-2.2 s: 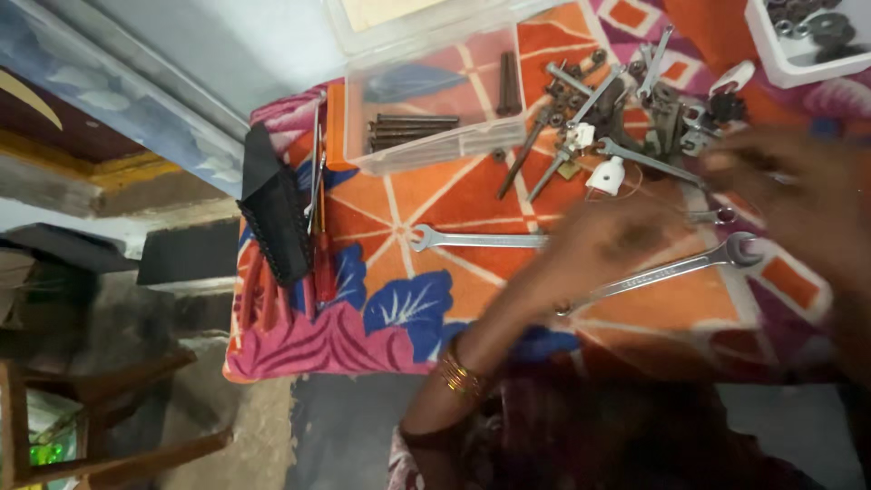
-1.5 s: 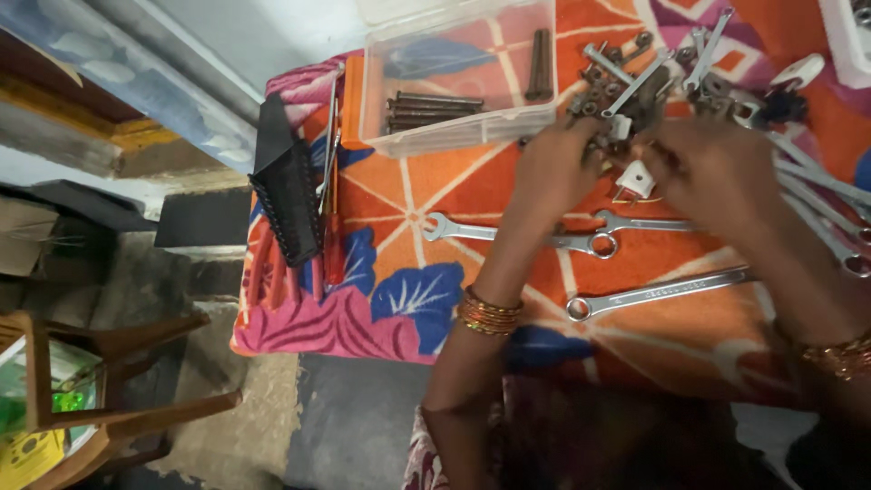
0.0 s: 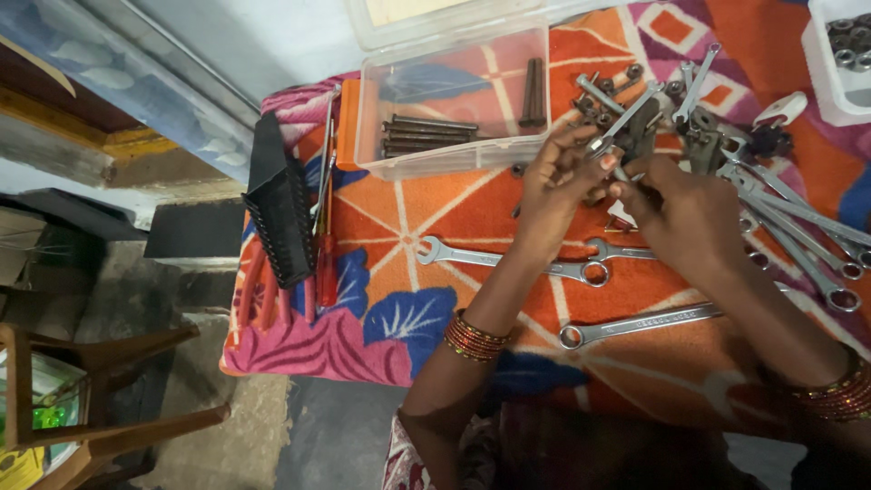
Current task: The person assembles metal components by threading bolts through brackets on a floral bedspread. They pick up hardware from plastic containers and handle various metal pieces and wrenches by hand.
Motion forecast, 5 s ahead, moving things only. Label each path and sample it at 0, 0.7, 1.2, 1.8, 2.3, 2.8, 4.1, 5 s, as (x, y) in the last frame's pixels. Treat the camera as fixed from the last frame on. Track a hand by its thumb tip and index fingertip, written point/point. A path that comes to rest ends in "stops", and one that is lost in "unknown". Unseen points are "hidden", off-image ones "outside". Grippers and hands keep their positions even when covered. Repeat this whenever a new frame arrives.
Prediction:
right hand: (617, 190)/(632, 170) (620, 181)/(630, 179) (619, 186)/(619, 185) (616, 189)/(629, 184) (620, 188)/(620, 187) (621, 185)/(623, 189) (620, 193)/(632, 184) (622, 188)/(640, 177)

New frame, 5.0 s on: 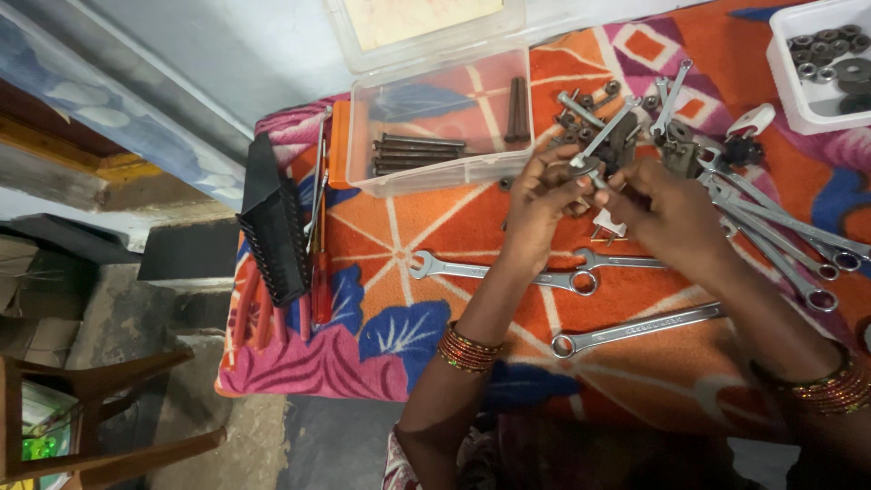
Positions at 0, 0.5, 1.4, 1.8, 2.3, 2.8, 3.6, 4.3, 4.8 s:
silver bolt with nut: (597, 181) (565, 185) (571, 180) (571, 165) (570, 167) (568, 169) (580, 165) (567, 165) (569, 183)
small silver combination wrench: (651, 263) (651, 263) (591, 256) (596, 216) (595, 214) (581, 206) (577, 200) (578, 200) (584, 203)
left hand: (585, 180)/(580, 151) (537, 157)/(539, 149) (528, 154)/(541, 159) (525, 149)/(537, 147) (517, 148)/(542, 141) (513, 150)/(544, 142) (524, 151)/(555, 132) (521, 154)/(557, 139) (522, 156)/(557, 141)
right hand: (601, 197)/(619, 187) (703, 148)/(705, 143) (603, 272)/(613, 256) (611, 219)/(604, 206) (598, 224)/(587, 211) (595, 214)/(583, 206) (587, 213)/(578, 206) (589, 213)/(585, 203) (598, 217)/(599, 208)

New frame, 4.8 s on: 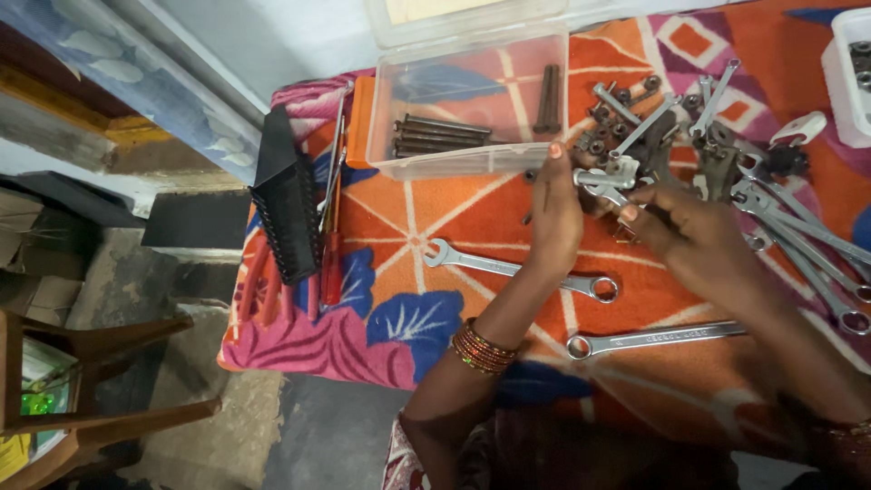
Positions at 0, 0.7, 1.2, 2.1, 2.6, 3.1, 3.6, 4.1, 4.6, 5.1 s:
silver bolt with nut: (600, 178) (592, 163) (589, 157) (600, 161) (601, 159) (619, 171) (600, 157) (617, 152) (619, 154) (639, 160)
left hand: (553, 147)/(590, 132) (555, 146)/(602, 151) (551, 150)/(594, 153) (553, 149)/(590, 151) (556, 148)/(593, 154) (568, 151)/(606, 165) (557, 151)/(590, 132) (571, 155)/(595, 163) (573, 163)/(588, 130) (586, 162)/(605, 164)
right hand: (629, 217)/(629, 207) (622, 213)/(623, 202) (621, 213)/(618, 211) (624, 218)/(613, 211) (626, 215)/(617, 218) (627, 213)/(621, 212) (625, 213)/(615, 211) (625, 207)/(611, 217) (626, 209)/(616, 216) (630, 207)/(617, 225)

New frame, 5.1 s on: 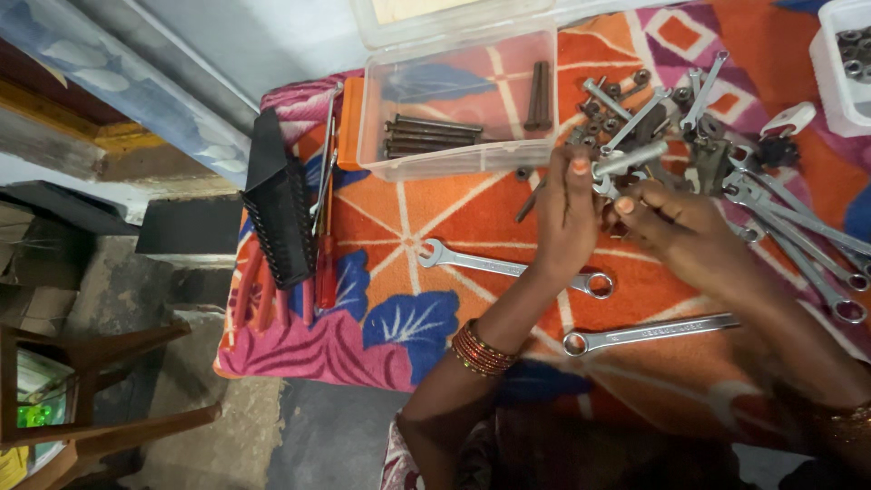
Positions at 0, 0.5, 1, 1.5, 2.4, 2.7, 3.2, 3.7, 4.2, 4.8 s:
silver bolt with nut: (630, 159) (607, 163) (576, 204) (585, 232) (575, 242) (588, 248) (590, 236) (603, 214) (677, 159) (731, 136)
small silver combination wrench: (616, 197) (615, 195) (627, 207) (640, 221) (635, 216) (622, 214) (635, 221) (618, 227) (656, 228) (664, 192)
left hand: (577, 163)/(597, 164) (564, 148)/(597, 157) (573, 149)/(590, 127) (603, 169)/(604, 189) (605, 175)/(609, 190) (620, 167)/(614, 167) (609, 175)/(609, 146) (601, 157)/(610, 204) (614, 164)/(629, 181) (679, 232)/(679, 189)
right hand: (623, 207)/(611, 224) (616, 205)/(615, 201) (620, 218)/(626, 208) (621, 232)/(611, 209) (632, 225)/(623, 208) (622, 228)/(619, 215) (610, 234)/(610, 202) (608, 226)/(607, 246) (653, 181)/(631, 209) (683, 158)/(664, 157)

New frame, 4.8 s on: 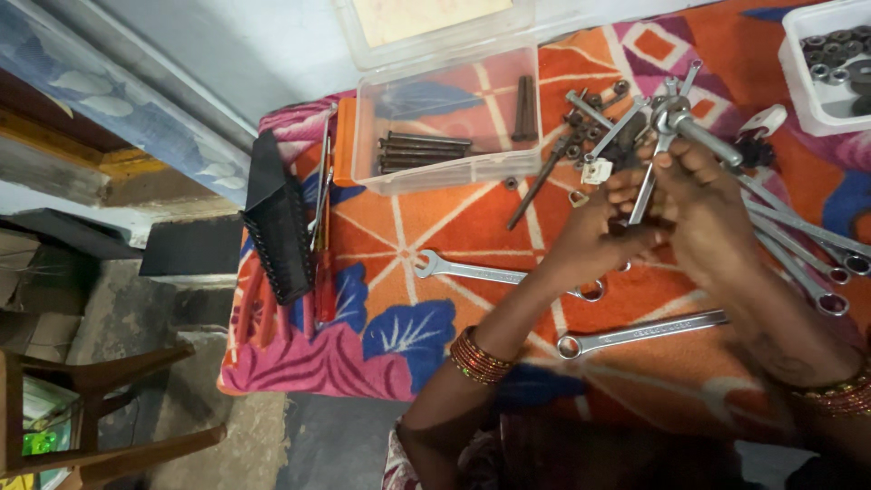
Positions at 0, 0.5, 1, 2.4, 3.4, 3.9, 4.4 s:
silver bolt with nut: (704, 137) (643, 138) (599, 107) (685, 179) (671, 200) (663, 196) (676, 199)
small silver combination wrench: (645, 192) (592, 157) (562, 146) (622, 170) (617, 180) (615, 183) (611, 185)
shiny steel wrench: hidden hidden hidden (741, 151) (727, 166) (699, 168) (722, 168)
left hand: (661, 230)/(660, 189) (596, 177)/(613, 187) (563, 157)/(586, 173) (619, 183)/(611, 205) (618, 197)/(588, 205) (613, 196)/(577, 203) (615, 198)/(578, 204)

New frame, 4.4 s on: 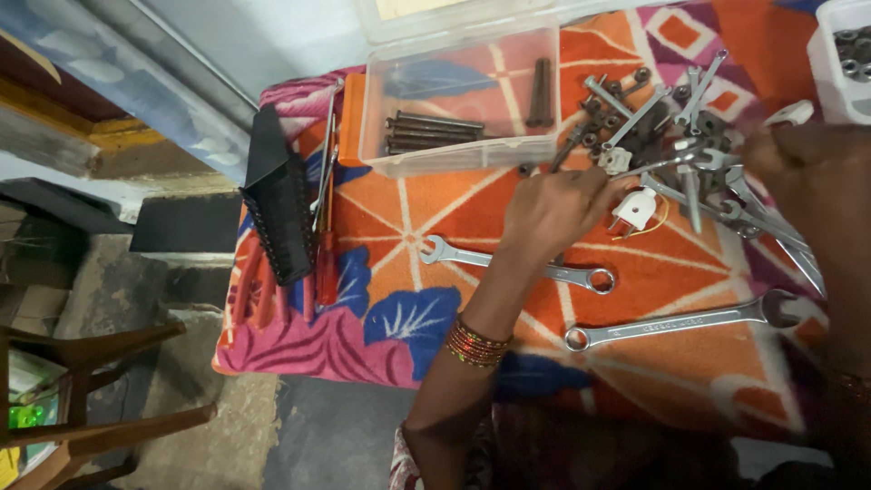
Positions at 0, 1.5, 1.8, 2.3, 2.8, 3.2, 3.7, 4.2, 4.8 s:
silver bolt with nut: (691, 191) (662, 182) (666, 185) (663, 179) (668, 181) (659, 160) (657, 182) (666, 189) (668, 154)
small silver combination wrench: (625, 174) (615, 168) (603, 175) (600, 173) (613, 174) (600, 159) (604, 181) (611, 175) (609, 143)
shiny steel wrench: (740, 161) (761, 165) (754, 169) (757, 172) (728, 187) (738, 160) (752, 178) (735, 168) (737, 135)
left hand: (629, 188)/(589, 193) (602, 179)/(586, 175) (607, 182)/(578, 176) (608, 181)/(575, 180) (622, 180)/(577, 187) (599, 170)/(568, 184) (594, 186)/(589, 204) (602, 185)/(593, 195) (597, 158)/(592, 187)
right hand: (742, 149)/(768, 171) (729, 177)/(742, 162) (737, 179)/(732, 156) (742, 181)/(736, 161) (719, 186)/(713, 172) (741, 171)/(747, 156) (749, 188)/(759, 162) (745, 174)/(752, 161) (745, 141)/(753, 130)

